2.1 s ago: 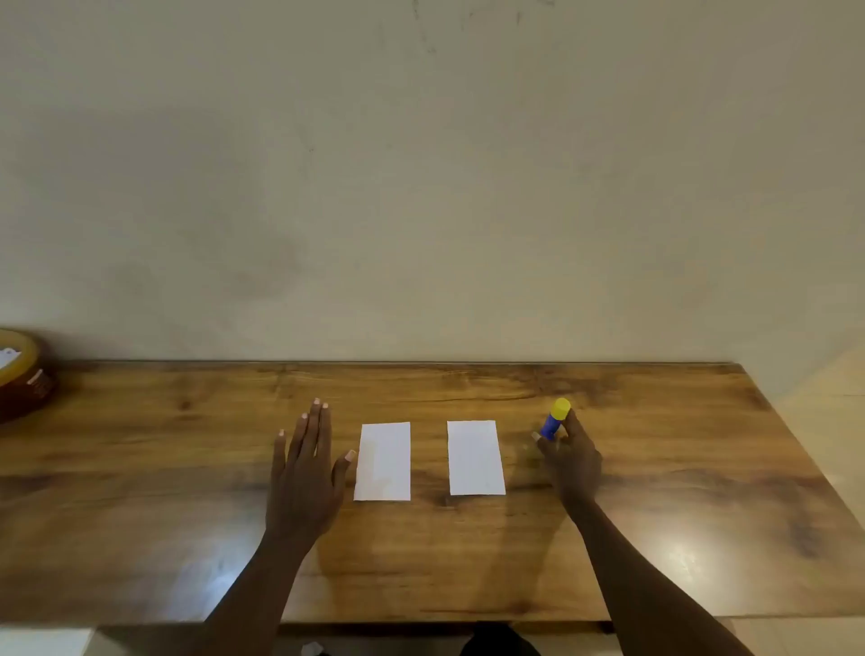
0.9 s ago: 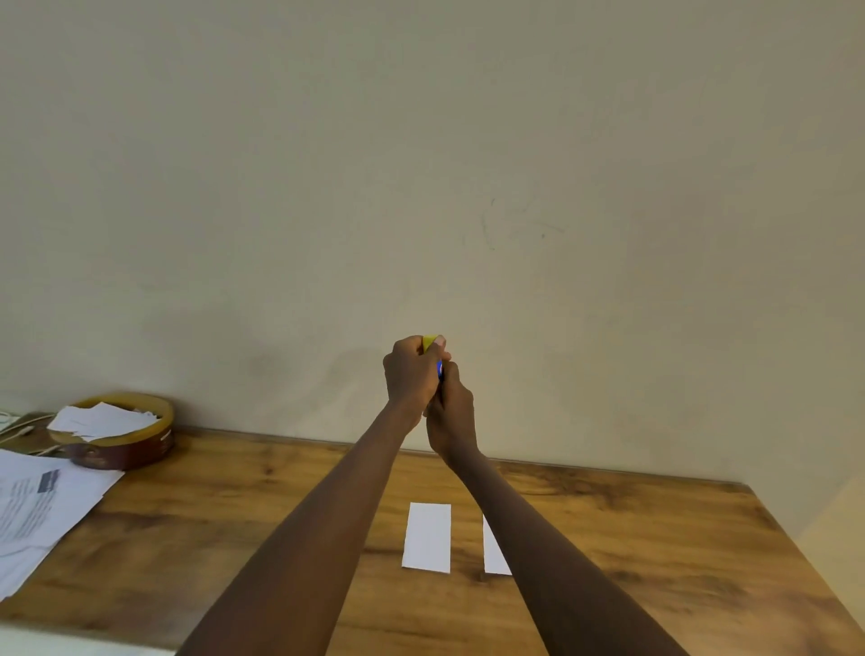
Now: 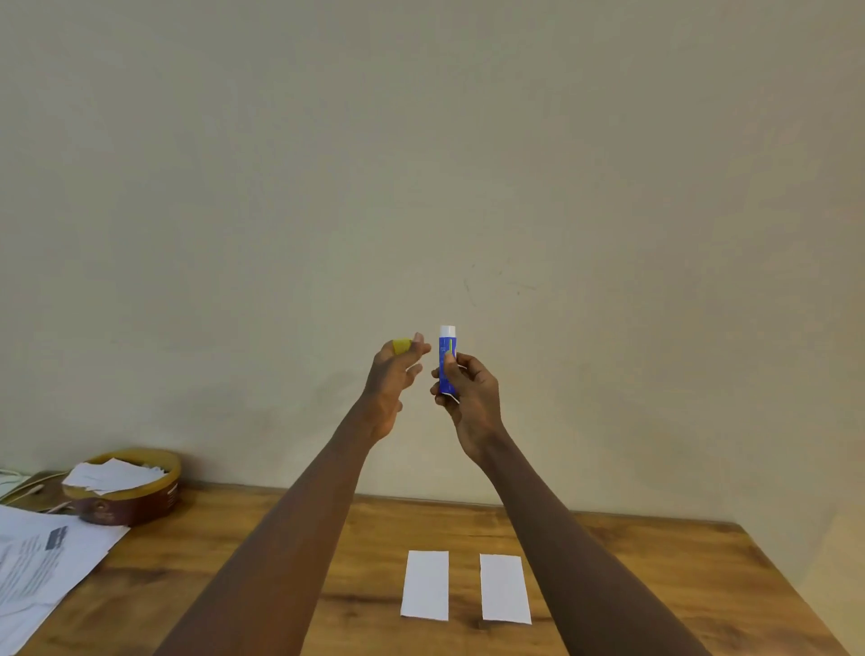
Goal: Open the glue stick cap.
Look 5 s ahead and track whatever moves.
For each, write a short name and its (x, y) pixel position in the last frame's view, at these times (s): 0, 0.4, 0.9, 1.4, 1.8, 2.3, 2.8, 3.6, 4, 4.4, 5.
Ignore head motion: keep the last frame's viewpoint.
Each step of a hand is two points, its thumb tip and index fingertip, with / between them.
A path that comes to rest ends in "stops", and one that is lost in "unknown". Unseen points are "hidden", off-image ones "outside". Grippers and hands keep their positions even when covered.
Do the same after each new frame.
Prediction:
blue glue stick: (447, 360) (445, 342) (438, 337) (432, 326) (442, 326) (439, 333) (443, 334) (435, 340) (441, 336) (442, 341) (446, 349)
yellow glue stick cap: (401, 346) (405, 327) (409, 318) (399, 309) (410, 308) (407, 317) (409, 319) (401, 326) (407, 321) (412, 326) (412, 337)
left hand: (426, 339)/(430, 349) (442, 325)/(421, 339) (439, 316)/(433, 325) (433, 307)/(412, 323) (442, 308)/(423, 322) (438, 319)/(425, 331) (442, 321)/(424, 332) (434, 328)/(416, 340) (436, 324)/(419, 335) (441, 328)/(424, 340) (445, 338)/(425, 349)
right hand: (444, 358)/(438, 356) (432, 357)/(449, 351) (463, 347)/(456, 340) (447, 349)/(435, 358) (453, 343)/(429, 363) (457, 345)/(435, 363) (444, 350)/(443, 358) (435, 361)/(435, 366) (438, 358)/(441, 360) (449, 359)/(441, 364) (447, 369)/(446, 369)

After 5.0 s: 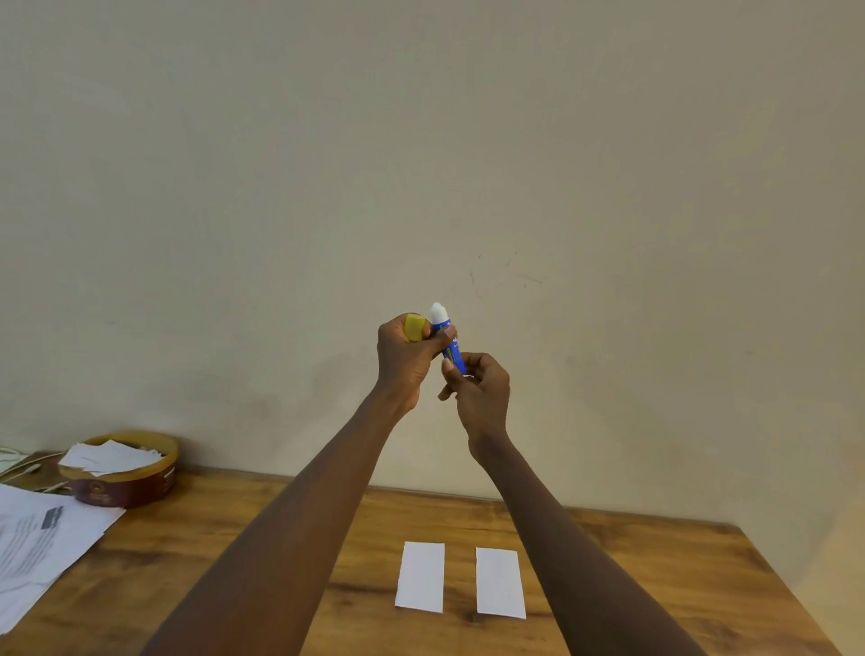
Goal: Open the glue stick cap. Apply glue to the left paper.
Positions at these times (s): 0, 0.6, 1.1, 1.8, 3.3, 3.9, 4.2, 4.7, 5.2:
blue glue stick: (449, 341) (441, 337) (445, 339) (446, 346) (446, 503) (426, 532) (440, 524) (424, 544) (420, 553)
yellow glue stick cap: (415, 327) (409, 326) (413, 326) (415, 336) (392, 503) (374, 557) stops
left hand: (449, 329)/(428, 340) (441, 328)/(422, 340) (444, 327)/(426, 339) (447, 338)/(428, 348) (414, 512)/(406, 511) (404, 568)/(368, 541) (406, 568)/(369, 535) (410, 574)/(371, 532) (406, 576)/(368, 531)
right hand: (449, 361)/(449, 361) (450, 361)/(434, 367) (467, 358)/(457, 351) (450, 369)/(444, 370) (425, 522)/(438, 495) (410, 568)/(419, 533) (432, 520)/(433, 516) (407, 545)/(411, 539) (402, 553)/(405, 550)

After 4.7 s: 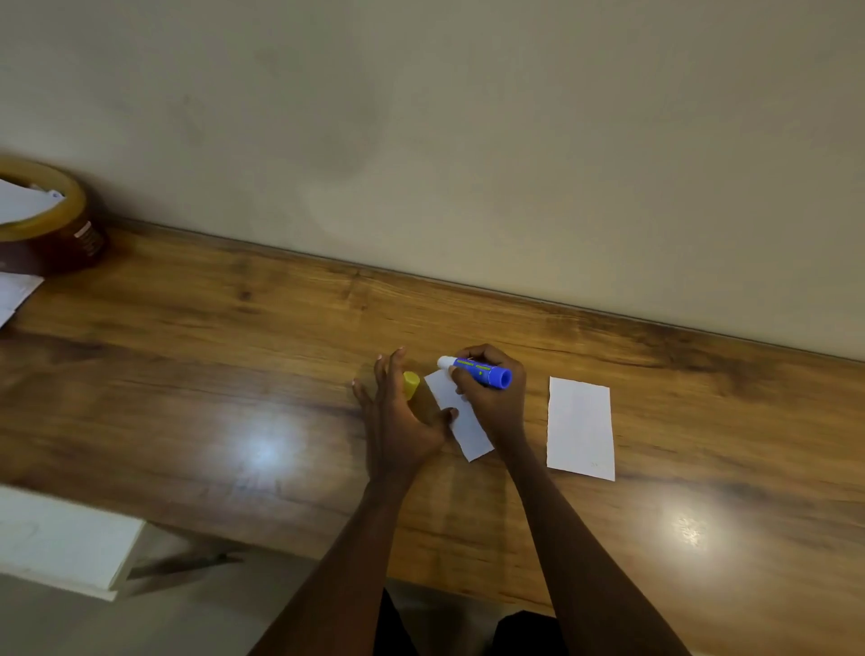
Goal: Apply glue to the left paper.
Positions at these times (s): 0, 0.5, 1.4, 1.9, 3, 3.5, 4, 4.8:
blue glue stick: (477, 371) (470, 380) (476, 406) (477, 358) (497, 347) (466, 367) (486, 331) (476, 337)
yellow glue stick cap: (409, 384) (408, 383) (414, 387) (430, 398) stops
white paper slip: (466, 413) (470, 413) (463, 390) (452, 372) (461, 368) (462, 366) (457, 368) (445, 367)
left hand: (454, 404)/(399, 346) (448, 405)/(393, 344) (449, 401)/(406, 346) (438, 400)/(430, 364) (443, 405)/(425, 366) (443, 404)/(432, 360) stops
right hand: (452, 369)/(458, 362) (443, 377)/(447, 374) (457, 420)/(468, 380) (454, 353)/(451, 339) (478, 337)/(493, 334) (462, 383)/(460, 340) (461, 323)/(462, 321) (456, 330)/(460, 334)

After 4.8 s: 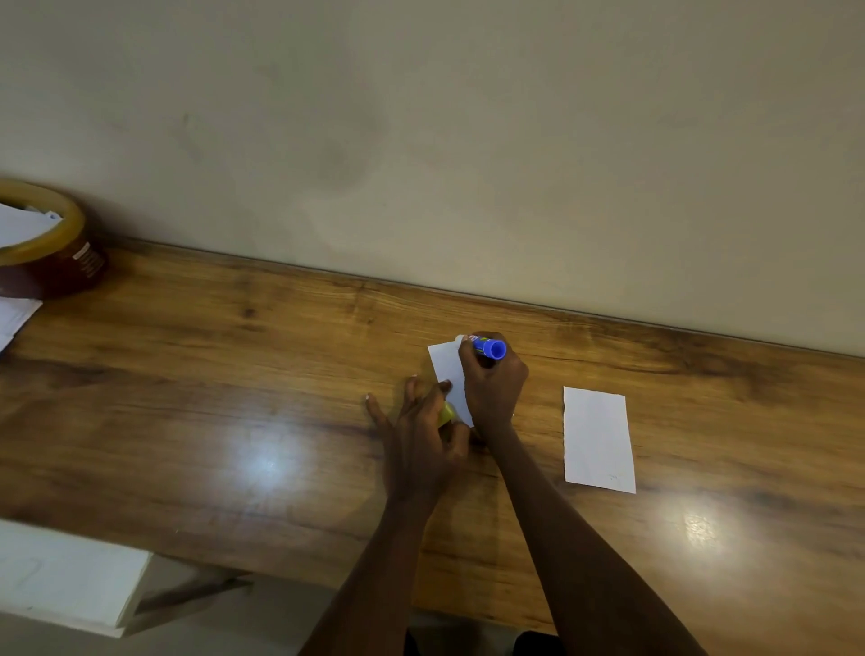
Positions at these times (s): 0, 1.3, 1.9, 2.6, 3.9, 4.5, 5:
blue glue stick: (487, 348) (473, 360) (463, 371) (453, 350) (518, 354) (484, 351) (489, 316)
yellow glue stick cap: (445, 414) (449, 412) (448, 409) (445, 408) (448, 406) (444, 408) (420, 402)
white paper slip: (457, 380) (465, 376) (452, 359) (476, 357) (469, 361) stops
left hand: (456, 415)/(442, 375) (460, 417)/(444, 365) (463, 414)/(436, 371) (457, 411)/(440, 379) (465, 403)/(441, 382) (461, 403)/(441, 376) (440, 397)/(409, 360)
right hand: (466, 342)/(470, 345) (488, 389)/(450, 348) (463, 381)/(437, 364) (437, 346)/(443, 342) (503, 343)/(516, 346) (465, 367)/(473, 336) (458, 362)/(474, 316)

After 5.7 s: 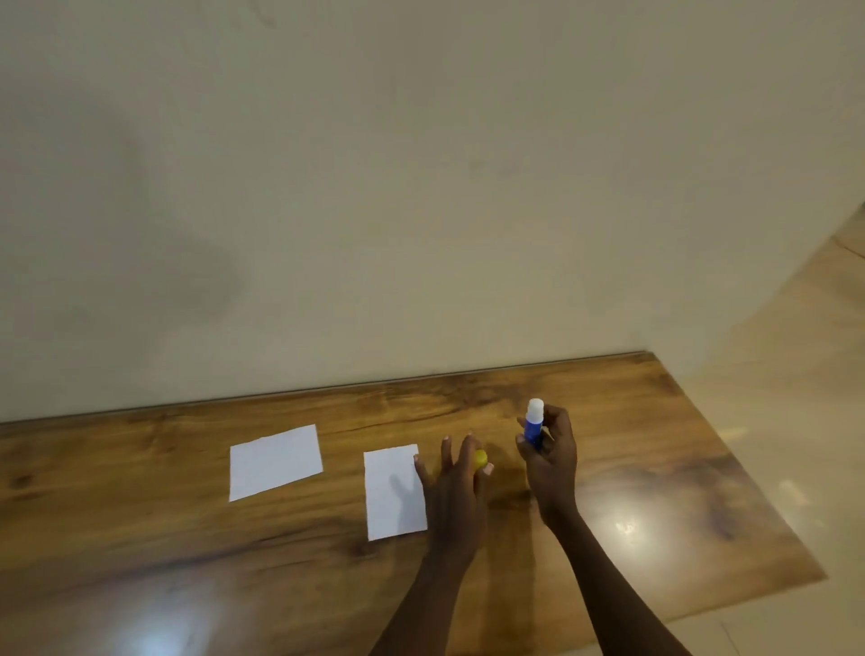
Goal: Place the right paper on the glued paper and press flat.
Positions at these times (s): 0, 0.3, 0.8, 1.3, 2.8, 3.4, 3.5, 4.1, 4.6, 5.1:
blue glue stick: (534, 423) (535, 449) stops
white paper slip: (395, 491) (395, 491) (395, 491) (395, 491) (309, 418) (274, 457) stops
left hand: (485, 456)/(467, 427) (485, 477)/(472, 441) (489, 473)/(477, 427) (439, 459)/(419, 422) (215, 498)/(212, 478) (225, 495)/(216, 469) (225, 495)/(220, 468) (232, 494)/(232, 469) stops
right hand: (517, 443)/(527, 416) (520, 466)/(525, 440) (520, 471)/(525, 444) (540, 504)/(566, 459) (312, 422)/(321, 407) (273, 441)/(273, 429) (276, 444)/(275, 431) (271, 465)/(257, 432) (303, 446)/(305, 425) (272, 502)/(276, 476)

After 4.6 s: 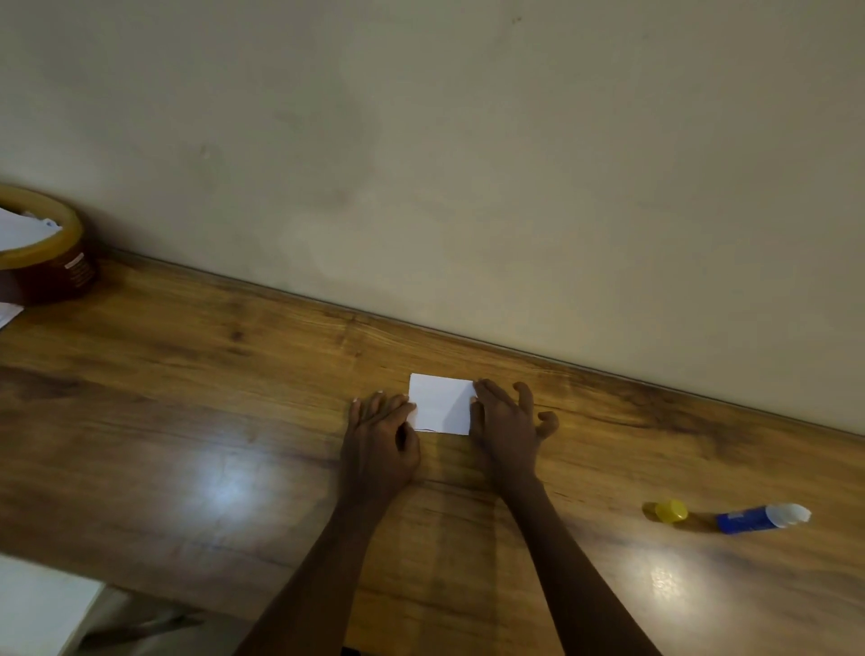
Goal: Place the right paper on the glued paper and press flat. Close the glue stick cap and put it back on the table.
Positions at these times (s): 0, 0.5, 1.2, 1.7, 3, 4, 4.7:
blue glue stick: (762, 518) (762, 518) (762, 518) (762, 518) (762, 518) (764, 513) (816, 347)
yellow glue stick cap: (670, 511) (670, 511) (670, 511) (670, 511) (670, 511) (661, 503) (517, 317)
white paper slip: (450, 404) (452, 406) (450, 402) (449, 403) (492, 430) stops
left hand: (408, 423)/(409, 399) (406, 422)/(408, 397) (409, 424)/(405, 398) (406, 424)/(408, 400) (429, 421)/(412, 380) (670, 511)/(656, 470) (527, 324)/(533, 299)
right hand: (479, 401)/(481, 379) (444, 447)/(447, 420) (417, 418)/(418, 396) (480, 403)/(488, 375) (565, 408)/(551, 367) (721, 509)/(738, 504) (774, 343)/(751, 321)

